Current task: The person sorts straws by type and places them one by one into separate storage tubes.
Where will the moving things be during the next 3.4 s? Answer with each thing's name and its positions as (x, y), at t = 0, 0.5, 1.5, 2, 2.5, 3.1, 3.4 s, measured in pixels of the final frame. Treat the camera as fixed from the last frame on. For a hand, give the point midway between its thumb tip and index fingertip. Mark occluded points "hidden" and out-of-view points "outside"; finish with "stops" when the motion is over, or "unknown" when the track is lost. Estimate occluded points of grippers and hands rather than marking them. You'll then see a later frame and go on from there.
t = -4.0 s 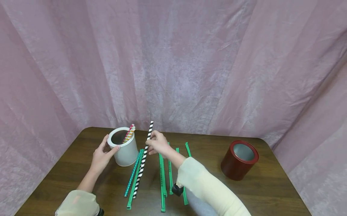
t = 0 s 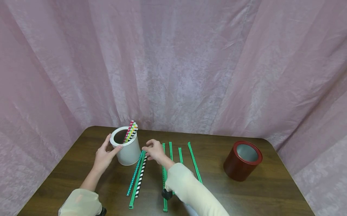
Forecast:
black-and-white striped straw: (142, 173) (142, 173) (143, 175) (149, 176) (153, 176) (152, 171) (154, 167)
right hand: (143, 145) (143, 154) (142, 164) (147, 164) (149, 164) (148, 161) (151, 156)

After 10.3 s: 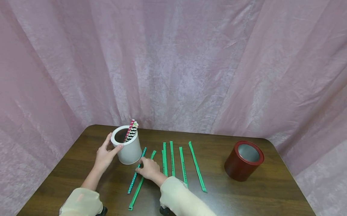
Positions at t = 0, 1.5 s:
teal polka-dot straw: (137, 170) (145, 171)
green paper-wrapped straw: (142, 180) (151, 182)

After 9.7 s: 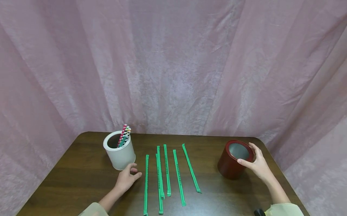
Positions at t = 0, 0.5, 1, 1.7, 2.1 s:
left hand: (137, 168) (143, 166) (146, 163) (147, 164) (148, 166)

